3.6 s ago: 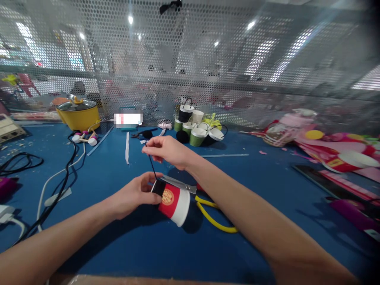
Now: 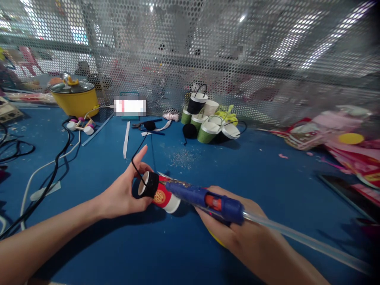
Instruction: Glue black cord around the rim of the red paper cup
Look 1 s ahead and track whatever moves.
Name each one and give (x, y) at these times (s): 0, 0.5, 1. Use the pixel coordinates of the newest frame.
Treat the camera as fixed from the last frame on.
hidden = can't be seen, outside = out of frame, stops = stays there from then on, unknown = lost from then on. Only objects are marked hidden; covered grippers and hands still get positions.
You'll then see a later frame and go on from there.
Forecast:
blue hot glue gun: hidden (204, 198) (206, 209)

